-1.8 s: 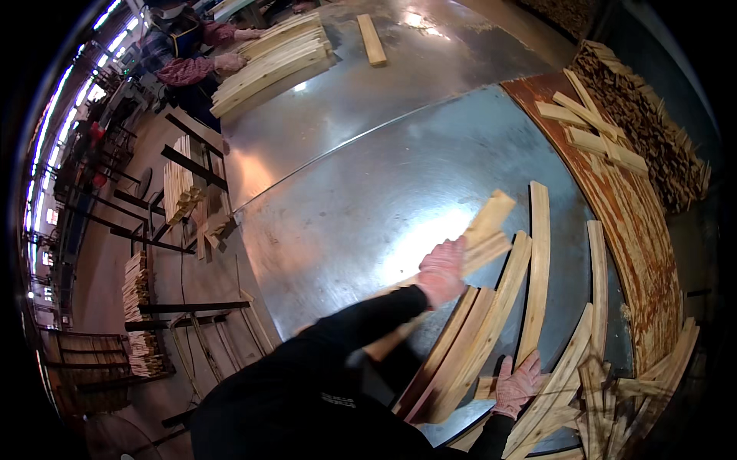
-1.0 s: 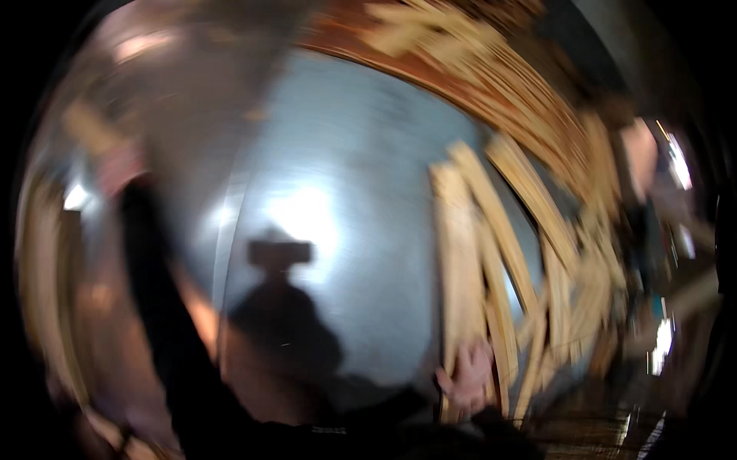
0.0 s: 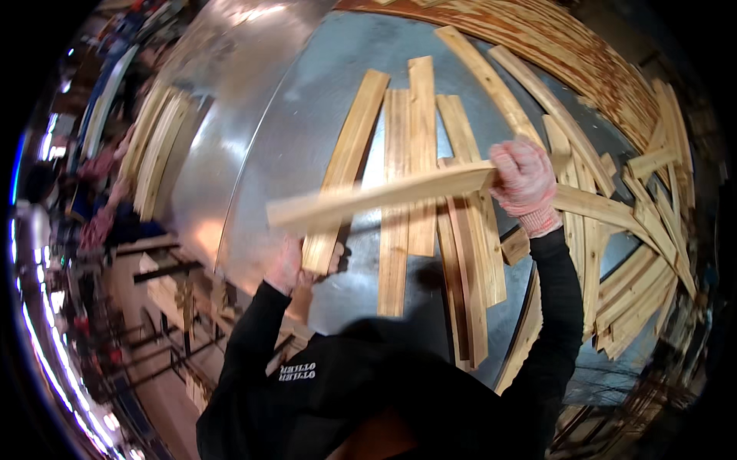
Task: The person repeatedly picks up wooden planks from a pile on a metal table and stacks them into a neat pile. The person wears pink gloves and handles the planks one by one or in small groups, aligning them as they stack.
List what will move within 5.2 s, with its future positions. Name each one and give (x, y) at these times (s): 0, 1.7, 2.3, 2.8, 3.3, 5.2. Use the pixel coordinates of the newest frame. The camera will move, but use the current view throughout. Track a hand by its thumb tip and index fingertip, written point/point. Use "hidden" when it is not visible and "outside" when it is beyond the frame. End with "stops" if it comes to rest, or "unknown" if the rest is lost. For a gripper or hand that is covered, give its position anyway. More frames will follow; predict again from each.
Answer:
light wooden plank: (349, 161) (283, 210) (283, 210) (283, 210) (281, 178) (270, 197)
light wooden plank: (380, 195) (288, 211) (288, 211) (288, 211) (289, 188) (261, 396)
long pale wooden plank: (394, 213) (387, 182) (374, 181) (373, 201) (371, 237) (371, 237)
light wooden plank: (421, 155) (401, 189) (386, 199) (380, 209) (379, 246) (379, 246)
reddish wooden plank: (470, 282) (470, 282) (470, 282) (472, 235) (447, 211) (408, 216)
left hand: (284, 221)/(334, 239) (385, 276)/(378, 253) (378, 262)/(371, 253) (364, 296)/(340, 269) (300, 254)/(269, 244) (270, 383)/(266, 383)
right hand: (490, 178)/(493, 155) (398, 271)/(408, 252) (389, 299)/(407, 260) (469, 312)/(487, 287) (445, 233)/(452, 208) (473, 239)/(490, 239)

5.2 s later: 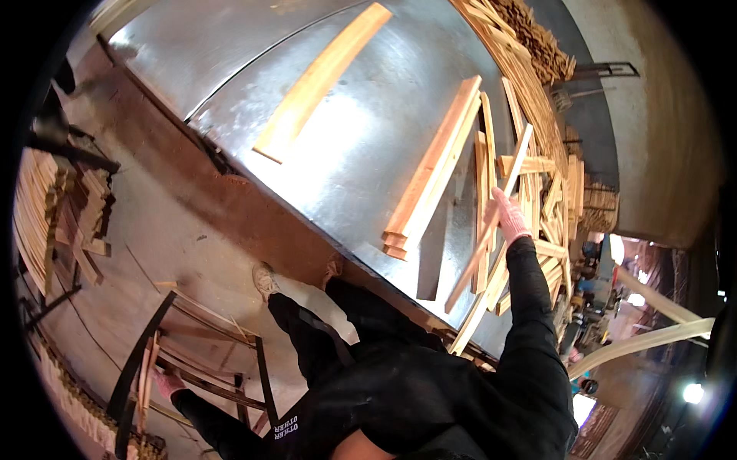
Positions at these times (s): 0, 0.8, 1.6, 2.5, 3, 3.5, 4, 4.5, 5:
light wooden plank: (317, 80) (317, 80) (317, 80) (308, 56) (354, 55) (321, 77) stops
long pale wooden plank: (435, 172) (446, 125) (460, 142) stops
light wooden plank: (439, 176) (447, 141) (462, 156) stops
reddish wooden plank: (428, 161) (453, 150) hidden (462, 164) stops
light wooden plank: (493, 219) (474, 173) (328, 52) (310, 56) (346, 64) (319, 85) stops
knotty wooden plank: hidden (533, 172) (520, 180) (371, 125) (346, 71) (316, 94) stops
tan wooden plank: hidden (477, 208) (477, 208) (477, 208) (477, 208) (477, 208) (493, 229) (478, 166) (472, 167)
tan wooden plank: hidden hidden hidden hidden (499, 133) (498, 172) (500, 171) (470, 165) (463, 169)
light wooden plank: hidden hidden hidden hidden (509, 153) (509, 153) (509, 153) (477, 114) (470, 176)
left hand: (156, 358)/(147, 357) (437, 207)/(442, 159) (303, 97)/(277, 70) (260, 85)/(254, 73) (317, 112)/(319, 64) (475, 195)/(468, 190) (477, 218)/(464, 188) (453, 244)/(435, 206) (442, 245)/(434, 221)
right hand: (497, 191)/(497, 198) (490, 206)/(485, 197) (505, 177)/(500, 183) (452, 82)/(444, 76) (476, 173)/(496, 173) (456, 223)/(470, 203) (480, 251)/(488, 232) (480, 171)/(493, 163) (446, 234)/(446, 221)

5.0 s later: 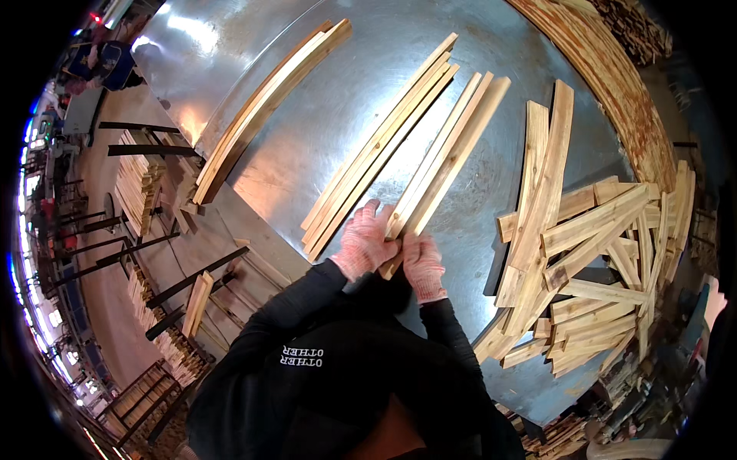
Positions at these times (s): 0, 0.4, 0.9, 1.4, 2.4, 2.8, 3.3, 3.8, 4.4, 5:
long pale wooden plank: (374, 130) (383, 125) (402, 113) (385, 135) (385, 135) (385, 135) (401, 131) (386, 120) (369, 113) (367, 119)
light wooden plank: (379, 147) (389, 140) (411, 123) (396, 144) (396, 161) (396, 161) (402, 147) (390, 131) (373, 129) (370, 135)
reddish wooden plank: (388, 158) (400, 149) hidden hidden hidden hidden hidden hidden hidden hidden
knotty wooden plank: (274, 110) (274, 110) (274, 110) (274, 110) (238, 73) (287, 84) (279, 118) stops
tan wooden plank: (435, 155) (414, 149) (419, 163) (447, 213) (453, 210) (450, 190) (448, 182) (397, 136) (383, 141) (383, 144)
tan wooden plank: (446, 158) (423, 150) (434, 159) (464, 208) (469, 210) (461, 190) (458, 180) (404, 140) (390, 144) (390, 148)
light wooden plank: (455, 167) (434, 144) (451, 155) (482, 195) (488, 198) (475, 184) (472, 174) (418, 140) (401, 143) (401, 145)
knotty wooden plank: (550, 172) (550, 172) (550, 172) (550, 172) (550, 172) (550, 172) (550, 172) (554, 147) (400, 163) (402, 155)
reddish wooden plank: hidden hidden hidden hidden (516, 152) (516, 152) (516, 152) (516, 152) (524, 135) (541, 138)
left hand: (397, 248)/(395, 219) (353, 199)/(340, 178) (370, 215)/(362, 182) (397, 205)/(408, 180) (231, 131)/(228, 114) (248, 132)/(236, 114) (367, 211)/(352, 171) (363, 226)/(332, 172) (348, 227)/(320, 171) (362, 235)/(330, 185)
right hand: (401, 235)/(418, 221) (356, 187)/(425, 170) (398, 192)/(452, 184) (446, 240)/(493, 227) (443, 241)/(488, 228) (420, 243)/(472, 221) (411, 225)/(465, 208) (531, 195)/(543, 195) (481, 203)/(519, 188) (507, 194)/(545, 192)

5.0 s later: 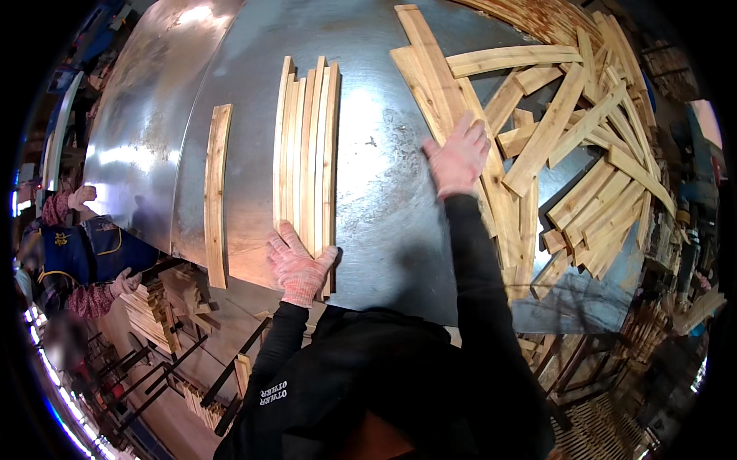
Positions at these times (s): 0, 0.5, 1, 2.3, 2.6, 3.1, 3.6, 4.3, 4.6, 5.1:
long pale wooden plank: (281, 155) (269, 169) stops
light wooden plank: (290, 167) (281, 179) stops
tan wooden plank: (301, 167) (298, 186) (298, 186) hidden hidden hidden hidden hidden hidden hidden
tan wooden plank: (309, 167) (306, 183) (306, 183) hidden hidden hidden hidden hidden hidden hidden
light wooden plank: (317, 159) (314, 174) (314, 174) hidden hidden hidden hidden hidden hidden hidden
reddish wooden plank: (432, 75) (414, 155) (356, 166) hidden (326, 169) stops
light wooden plank: hidden (437, 122) (437, 122) (346, 131) (209, 181) (209, 189) (209, 189) (209, 189) (209, 189) hidden
wooden plank with dark knot: hidden hidden hidden (422, 58) (366, 141) (370, 138) (342, 145) (343, 165) stops
long pale wooden plank: hidden hidden hidden (516, 89) (516, 89) (440, 43) (364, 82) (461, 38) (319, 94) (188, 133)
tan wooden plank: hidden hidden hidden hidden (417, 54) (417, 54) (417, 54) (388, 100) (388, 105) (387, 147)
left hand: (331, 251)/(280, 224) (405, 220)/(406, 207) (374, 238)/(347, 225) (387, 235)/(378, 206) (225, 264)/(219, 252) (380, 227)/(363, 186) (361, 205)/(361, 185) (393, 178)/(375, 150) (413, 143)/(392, 109) (216, 181)/(206, 167)
right hand: (433, 141)/(464, 117) (451, 194)/(473, 164) (410, 225)/(423, 196) (411, 169)/(407, 157) (370, 245)/(386, 229) (464, 75)/(473, 45) (402, 115)/(413, 84) (485, 56)/(478, 28) (363, 111)/(385, 85) (431, 135)/(445, 93)

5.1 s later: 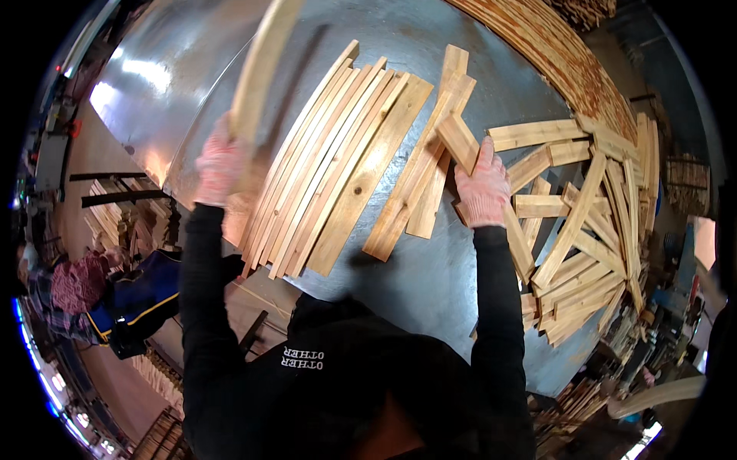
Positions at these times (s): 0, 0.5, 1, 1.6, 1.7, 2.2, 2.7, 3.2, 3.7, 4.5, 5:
wooden plank with dark knot: (368, 172) (368, 172) (368, 172) (368, 172) (368, 172) (368, 172) (383, 147) (341, 130) (305, 155) stops
long pale wooden plank: (256, 80) (234, 106) stops
tan wooden plank: (417, 167) (417, 167) (459, 192) (460, 206) (449, 195) (423, 184) (443, 188) (349, 152) (321, 175) stops
light wooden plank: (435, 172) (435, 172) (445, 140) (456, 179) (448, 182) (427, 166) (439, 177) (350, 136) (313, 165) stops
light wooden plank: (472, 161) (499, 180) (479, 179) (511, 160) (501, 156) (447, 189) (457, 184) (357, 164) (330, 179) stops
rough brown wooden plank: hidden hidden hidden (586, 229) (586, 229) (586, 229) (586, 229) (577, 185) (497, 180) (488, 113) outside
light wooden plank: hidden hidden hidden hidden hidden hidden hidden (571, 214) (571, 214) (572, 220) (459, 183)
light wooden plank: hidden hidden hidden hidden hidden hidden hidden hidden hidden (578, 263) (535, 277)
left hand: (243, 136)/(237, 117) (400, 228)/(397, 185) (427, 241)/(428, 199) (426, 255)/(417, 232) (423, 267)/(406, 231) (410, 246)/(383, 216) (356, 223)/(336, 193) (339, 232)/(306, 195) (433, 241)/(430, 230) (509, 248)/(520, 228) (433, 215)/(427, 199)
right hand: (461, 172)/(489, 140) (493, 159)/(508, 154) (457, 186)/(458, 176) (469, 181)/(474, 178) (455, 179)/(471, 175) (423, 232)/(443, 214) (412, 216)/(459, 192) (495, 165)/(538, 175) (447, 232)/(469, 205) (530, 230)/(542, 193) (552, 256)/(568, 270)

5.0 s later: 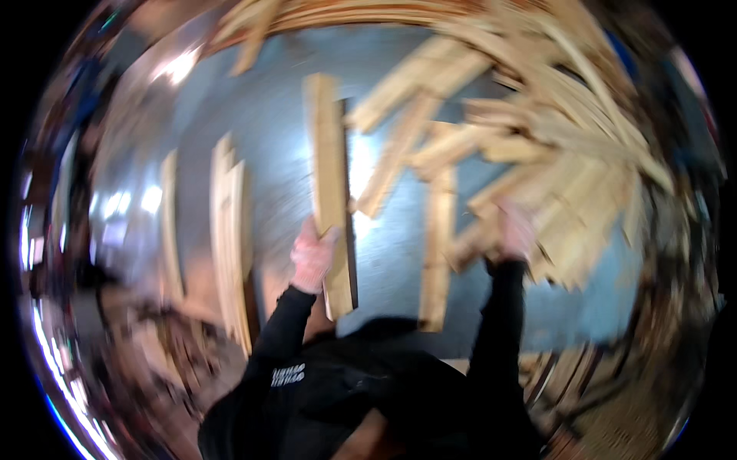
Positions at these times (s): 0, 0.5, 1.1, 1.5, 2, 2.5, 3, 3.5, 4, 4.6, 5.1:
light wooden plank: (330, 190) (241, 229) (247, 239) stops
light wooden plank: (495, 228) (463, 244) (298, 205) (173, 225) (190, 216) (192, 218) (184, 235) stops
light wooden plank: hidden hidden hidden (484, 138) (347, 180) (372, 72) (332, 126) (192, 213) (194, 239) stops
knotty wooden plank: hidden hidden hidden hidden hidden hidden hidden (466, 113) (412, 210) (399, 175) (428, 201)
light wooden plank: hidden hidden hidden hidden hidden hidden hidden hidden (517, 181) (531, 203) (473, 202)
left hand: (330, 230)/(321, 218) (261, 273)/(236, 254) (278, 280)/(253, 253) (180, 271)/(175, 277) (197, 267)/(184, 265) (183, 268)/(158, 265) (374, 215)/(346, 193) (197, 281)/(183, 269) (240, 258)/(230, 238) (407, 257)/(399, 240) (444, 296)/(438, 277)
right hand: (506, 194)/(540, 197) (471, 313)/(493, 272) (304, 190)/(287, 180) (495, 151)/(499, 125) (311, 156)/(332, 143) (353, 113)/(371, 76) (380, 219)/(385, 186) (504, 143)/(494, 93) (416, 204)/(405, 199) (468, 216)/(518, 195) (569, 214)/(564, 168)

